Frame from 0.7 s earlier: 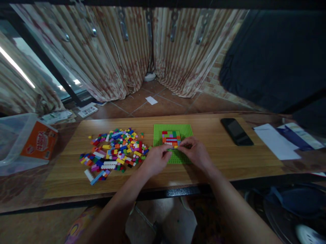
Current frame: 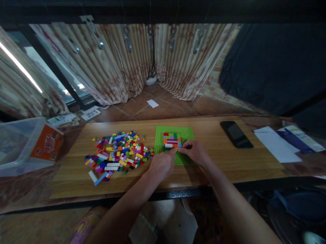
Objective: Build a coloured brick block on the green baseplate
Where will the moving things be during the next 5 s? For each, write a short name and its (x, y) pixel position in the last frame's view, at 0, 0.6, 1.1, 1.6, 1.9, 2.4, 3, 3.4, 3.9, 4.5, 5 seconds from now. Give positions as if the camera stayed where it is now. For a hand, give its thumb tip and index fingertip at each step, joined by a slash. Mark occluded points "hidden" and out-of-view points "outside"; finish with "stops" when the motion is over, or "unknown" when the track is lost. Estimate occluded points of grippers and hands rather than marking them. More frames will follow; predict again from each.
left hand: (174, 157)/(177, 149) (138, 136)/(142, 132) (137, 139)/(139, 136) (133, 139)/(137, 136) (130, 139)/(134, 135) (130, 139)/(134, 136) (134, 140)/(137, 137) stops
right hand: (179, 149)/(182, 150) (170, 152)/(169, 152) (155, 155)/(153, 152) (144, 156)/(140, 153) (142, 159)/(135, 155) (140, 160)/(133, 155) (139, 159)/(134, 154) (139, 159)/(134, 153) (139, 160)/(136, 156) (147, 157)/(137, 155) (143, 155)/(136, 155)

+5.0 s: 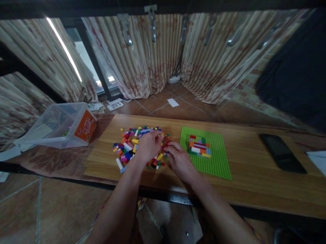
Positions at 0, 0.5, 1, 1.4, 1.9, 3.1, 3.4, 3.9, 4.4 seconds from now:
long red brick: hidden hidden hidden hidden hidden (185, 155) (191, 158) (196, 157) (200, 155)
left hand: (161, 137)/(163, 136) (163, 138)/(165, 137) (182, 147)/(181, 138) (184, 156)/(187, 149) (168, 146)/(167, 145) (189, 149)/(186, 160) (192, 152)/(191, 163) (190, 157)/(192, 158) (192, 155)/(192, 160)
right hand: (168, 153)/(161, 152) (188, 144)/(181, 141) (202, 140)/(198, 133) (195, 147)/(189, 140) (195, 148)/(191, 141) (193, 156)/(189, 150) (196, 157)/(193, 157) (202, 157)/(200, 158) (208, 153)/(207, 153)

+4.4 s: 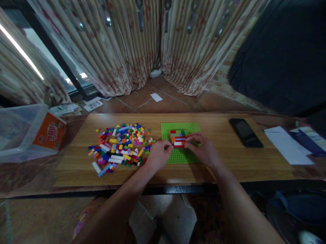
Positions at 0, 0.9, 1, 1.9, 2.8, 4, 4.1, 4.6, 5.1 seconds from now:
left hand: (172, 147)/(173, 152) (171, 148)/(174, 152) (171, 148)/(173, 152) (143, 143)/(146, 143) (168, 143)/(172, 142) (172, 144)/(173, 144) stops

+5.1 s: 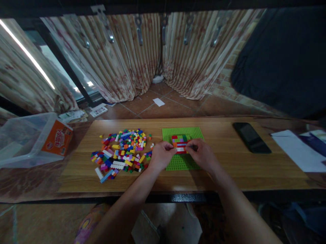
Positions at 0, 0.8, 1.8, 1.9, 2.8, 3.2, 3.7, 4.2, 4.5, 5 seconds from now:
green baseplate with brick block: (183, 148) (183, 148) (183, 148) (182, 148) (184, 149) (184, 149) (183, 149) (184, 149) (188, 153) (189, 160)
yellow brick: hidden hidden hidden hidden hidden hidden hidden (189, 152) (188, 155) (183, 159)
left hand: (176, 150)/(175, 150) (175, 149)/(177, 150) (176, 149)/(175, 151) (176, 149)/(175, 151) (176, 150)/(175, 151) (176, 150)/(174, 151) (175, 150)/(173, 153) (174, 147)/(176, 149) (177, 159)/(177, 136) (175, 151)/(176, 139)
right hand: (187, 147)/(186, 149) (187, 147)/(185, 149) (186, 147)/(184, 147) (186, 147)/(184, 147) (186, 147)/(184, 147) (185, 147)/(184, 148) (185, 147)/(184, 147) (191, 142)/(189, 138) (198, 140)/(197, 135) (196, 143)/(195, 145)

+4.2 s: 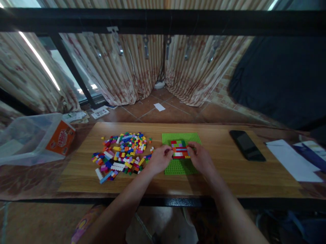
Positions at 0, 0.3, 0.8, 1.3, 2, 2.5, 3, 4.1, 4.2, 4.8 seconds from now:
green baseplate with brick block: (182, 153) (186, 157) (187, 165) (183, 165) (182, 161) (179, 160) stops
yellow brick: (187, 157) (186, 160) (181, 164) (172, 160) hidden hidden hidden (172, 159) stops
long red brick: (179, 157) (176, 156) (177, 155) (173, 151) hidden hidden hidden (171, 150) stops
left hand: (173, 151)/(175, 153) (175, 163)/(176, 141) (174, 155)/(175, 144) (180, 170)/(175, 140) (181, 166)/(178, 150) (185, 169)/(179, 150) (187, 175)/(184, 156) (149, 144)/(152, 137) (130, 139)/(135, 133) (108, 158)/(115, 156)
right hand: (190, 147)/(188, 144) (196, 145)/(195, 141) (194, 148)/(193, 150) (188, 150)/(188, 152) (184, 147)/(187, 149) (181, 147)/(186, 146) (187, 146)/(184, 146) (187, 148)/(187, 149) stops

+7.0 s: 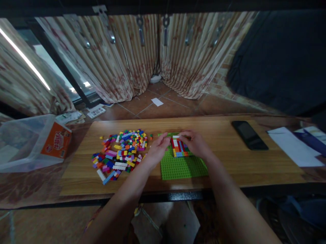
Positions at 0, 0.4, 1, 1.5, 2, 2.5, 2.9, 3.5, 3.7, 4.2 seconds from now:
yellow brick: hidden hidden hidden hidden hidden hidden hidden hidden (117, 148) (160, 137)
left hand: (168, 139)/(168, 134) (170, 140)/(168, 133) (174, 145)/(174, 135) (175, 146)/(174, 134) (175, 148)/(174, 138) (176, 149)/(175, 140) (178, 149)/(174, 138) (109, 151)/(117, 147) (114, 152)/(120, 149) (159, 141)/(160, 140)

